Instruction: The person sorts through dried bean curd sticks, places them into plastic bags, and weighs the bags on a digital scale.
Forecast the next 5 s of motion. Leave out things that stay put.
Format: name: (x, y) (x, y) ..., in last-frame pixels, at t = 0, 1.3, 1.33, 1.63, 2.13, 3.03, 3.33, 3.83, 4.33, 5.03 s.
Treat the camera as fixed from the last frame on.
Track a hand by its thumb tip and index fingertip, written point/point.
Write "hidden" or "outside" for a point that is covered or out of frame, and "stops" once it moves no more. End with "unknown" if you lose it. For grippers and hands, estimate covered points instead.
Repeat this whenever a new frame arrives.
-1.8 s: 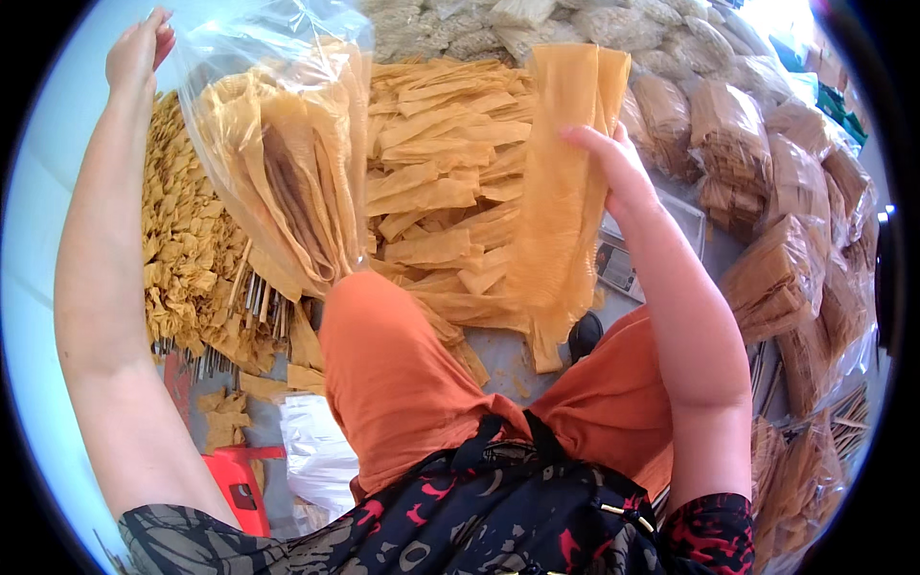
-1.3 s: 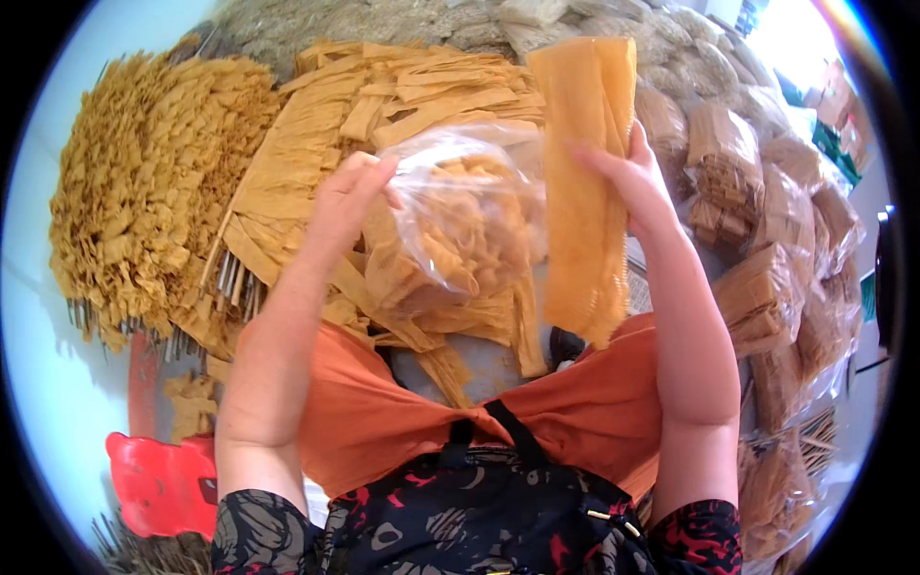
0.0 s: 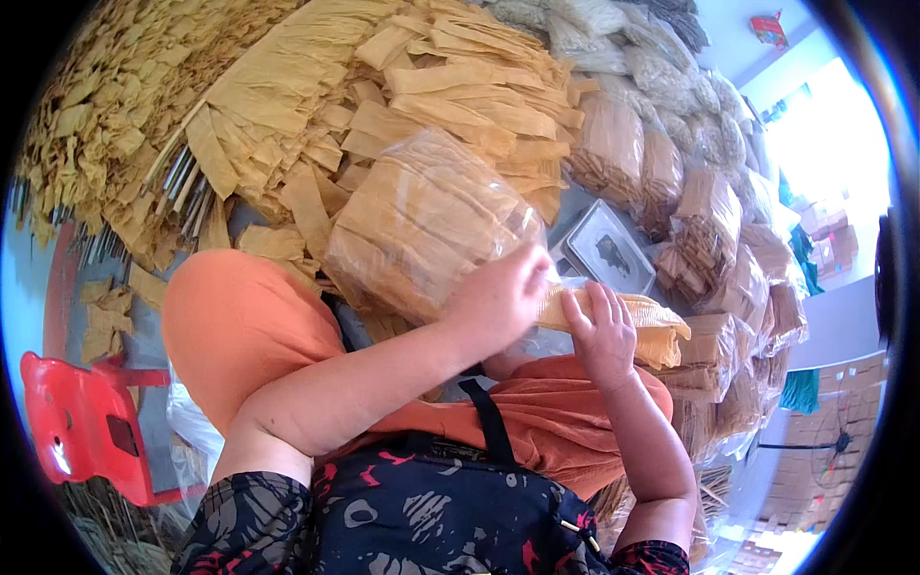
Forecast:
bundle of dried bean curd sheets: (604, 316) (589, 315) (590, 316) (581, 317) (597, 318) (562, 312) (549, 307) (509, 308) (516, 314) (489, 285)
left hand: (543, 278)/(539, 267) (486, 273)/(472, 230) (493, 266)/(477, 226) (498, 270)/(488, 269) (545, 294)/(538, 287) (506, 252)/(511, 257) (530, 276)/(534, 282) (556, 299)/(554, 304) (552, 302)/(550, 306) (547, 287)/(547, 293)
right hand: (576, 322)/(564, 296) (571, 309)/(559, 285) (572, 309)/(560, 285) (568, 315)/(555, 287) (575, 315)/(572, 292) (528, 325)/(534, 284) (603, 335)/(600, 320) (540, 332)/(544, 317) (582, 352)/(582, 342) (563, 318)/(568, 292)

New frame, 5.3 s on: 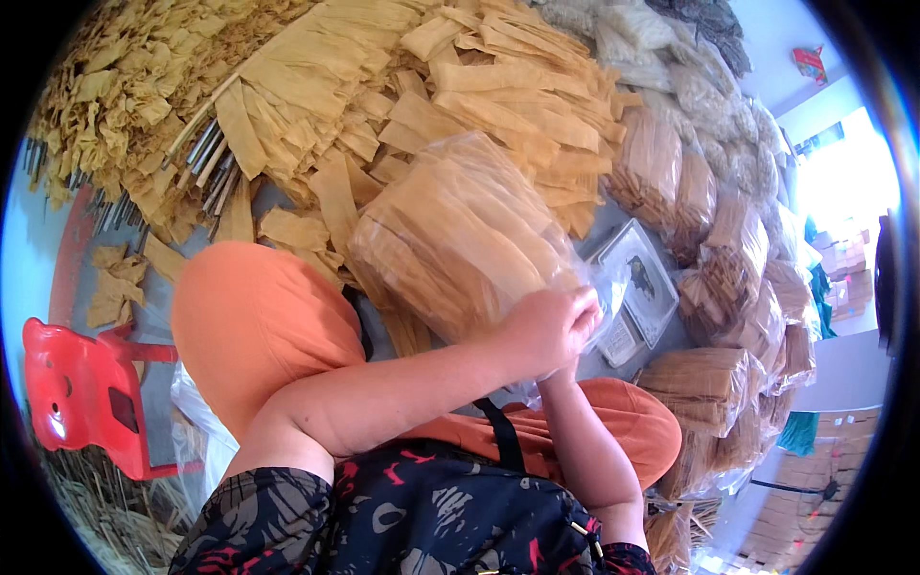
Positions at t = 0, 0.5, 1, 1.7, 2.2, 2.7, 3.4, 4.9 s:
clear zip bag of dried bean curd: (467, 244) (558, 277) (502, 333) (449, 310) (304, 269) (318, 325) (522, 297) (650, 283)
left hand: (597, 319)/(585, 317) (579, 198)/(580, 208) (437, 242)/(439, 258) (369, 277)/(377, 268) (140, 179)/(182, 141) (255, 297)/(270, 280) (396, 274)/(405, 261) (622, 226)/(620, 237)
right hand: (537, 312)/(551, 292) (591, 311)/(615, 276) (548, 342)/(543, 352) (378, 372)/(382, 349) (562, 279)/(545, 278) (585, 325)/(517, 247) (759, 388)/(682, 282) (697, 345)/(679, 339)

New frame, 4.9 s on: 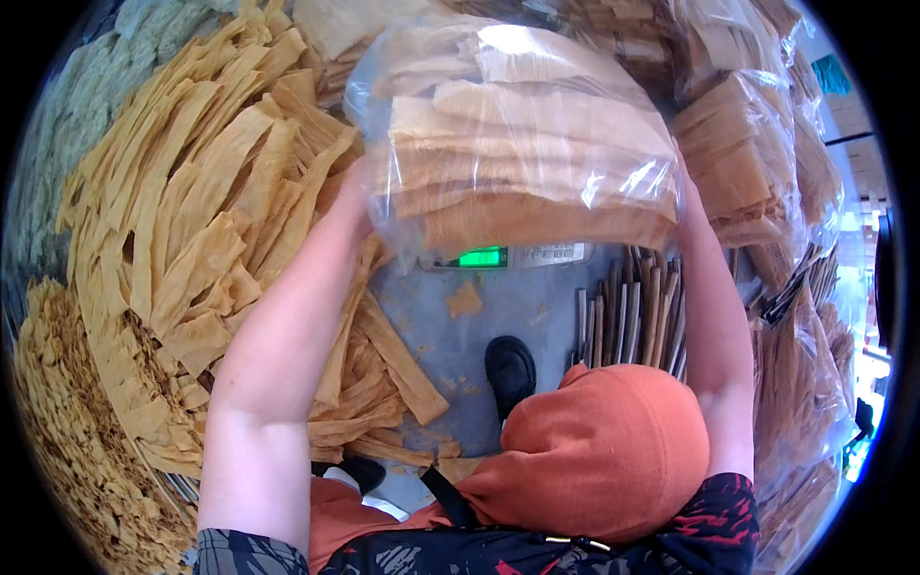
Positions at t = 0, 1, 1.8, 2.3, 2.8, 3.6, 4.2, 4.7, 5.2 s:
clear zip bag of dried bean curd: (517, 144) (510, 149) (519, 133) (523, 137) (519, 138) (509, 160) (509, 160) (535, 158) hidden
single dried bean curd strip: hidden hidden hidden (528, 161) (356, 173) (235, 329) stops
left hand: (395, 140)/(418, 142) (382, 302)/(375, 280) (349, 186)/(359, 169) (383, 167)/(380, 145) (228, 227)/(230, 229) (164, 448)/(146, 416) (315, 501)/(312, 462) (362, 178)/(373, 168) unknown
right hand: (672, 141)/(640, 148) (741, 189)/(730, 169) (676, 173)/(687, 149) (690, 195)/(681, 189) (676, 214)/(663, 216) (543, 444)/(514, 439) (679, 447)/(588, 447) (588, 270)/(578, 262) (685, 326)/(659, 318)

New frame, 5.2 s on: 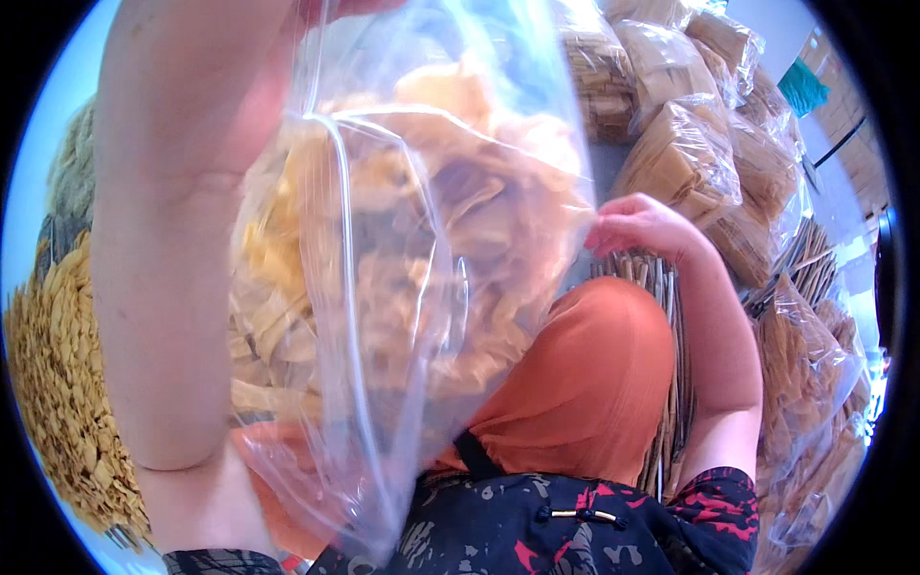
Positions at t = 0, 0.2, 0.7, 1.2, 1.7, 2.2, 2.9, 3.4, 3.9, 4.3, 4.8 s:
clear zip bag of dried bean curd: (410, 266) (380, 369) (388, 402) (393, 384) (385, 383) (392, 413) (406, 414) (400, 418) (392, 432) (350, 449) (364, 400)
small dried bean curd scrap: (486, 287) (486, 287) (486, 287) (472, 274) (458, 262) (377, 416) hidden hidden hidden hidden hidden
left hand: outside (421, 126)/(439, 135) (366, 438)/(376, 412) (349, 439)/(352, 410) (347, 423)/(356, 387) (365, 446)/(375, 427) (356, 451)/(364, 436) (358, 453)/(366, 429) (310, 492)/(290, 459) (201, 452)/(199, 431) (220, 380)/(227, 367)
right hand: (598, 212)/(591, 225) (533, 259)/(506, 215) (458, 251)/(462, 253) (491, 309)/(482, 300) (454, 265)/(457, 259) (395, 430)/(393, 413) (405, 417)/(398, 407) (378, 408)/(366, 395) (572, 362)/(556, 350) (588, 345)/(586, 344) (518, 338)/(510, 332)

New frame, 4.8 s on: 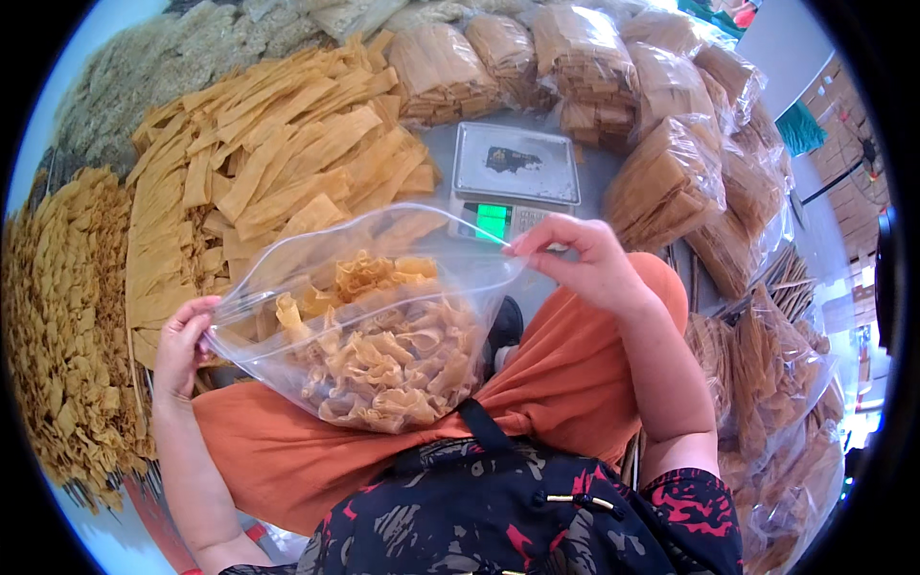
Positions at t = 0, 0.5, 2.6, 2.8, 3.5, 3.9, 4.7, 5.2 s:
clear zip bag of dried bean curd: (374, 328) (366, 310) (372, 316) (390, 312) (404, 307) (388, 304) (400, 303) (413, 309)
left hand: (209, 317)/(218, 304) (213, 312)/(223, 301) (210, 307)/(218, 315) (248, 236)/(244, 211) (377, 279)/(373, 269) (328, 274)/(327, 276) (333, 277)/(334, 278) (471, 222)/(459, 195)
right hand: (528, 273)/(522, 266) (510, 243)/(497, 216) (484, 180)/(480, 199) (486, 166)/(481, 186) (545, 172)/(540, 191) (531, 182)/(511, 182) (515, 182)/(508, 191) (503, 189)/(498, 197)

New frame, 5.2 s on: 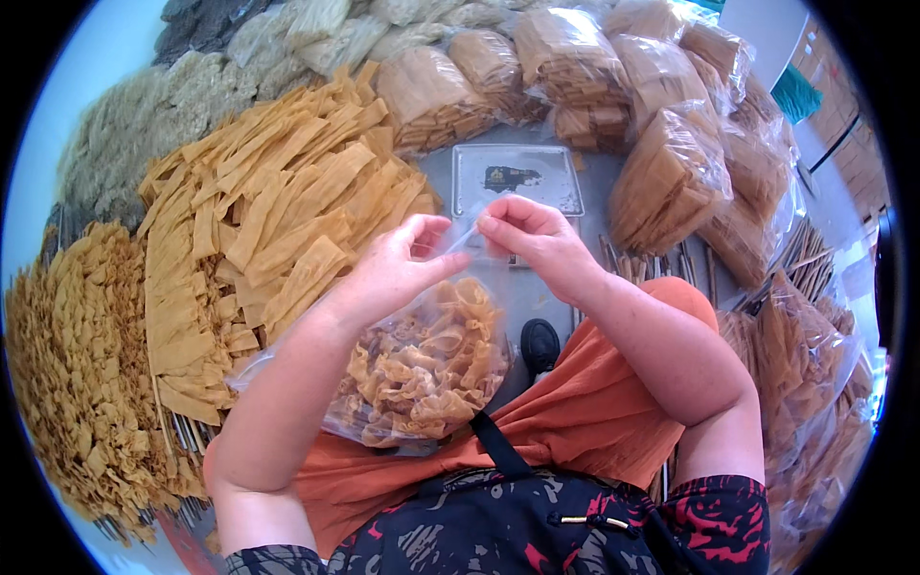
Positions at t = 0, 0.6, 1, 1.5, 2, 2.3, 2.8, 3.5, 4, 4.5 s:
clear zip bag of dried bean curd: (410, 352) (426, 357) (426, 358) (430, 358) (415, 374) (406, 381) (406, 356) (398, 355) (401, 347) (398, 355)
left hand: (458, 259)/(447, 231) (469, 256)/(461, 254) (468, 262)/(463, 256) (476, 239)/(471, 243) (462, 263)/(456, 265) (465, 272)/(468, 269) (439, 286)/(433, 284) (423, 290)/(418, 282) (421, 299)/(405, 289) (399, 306)/(402, 298)
right hand: (485, 223)/(481, 231) (500, 221)/(494, 227) (494, 224)/(488, 228) (495, 226)/(487, 229) (480, 250)/(479, 254) (484, 249)/(488, 252) (510, 218)/(513, 225) (490, 227)/(483, 225) (498, 209)/(491, 220) (499, 209)/(497, 223)

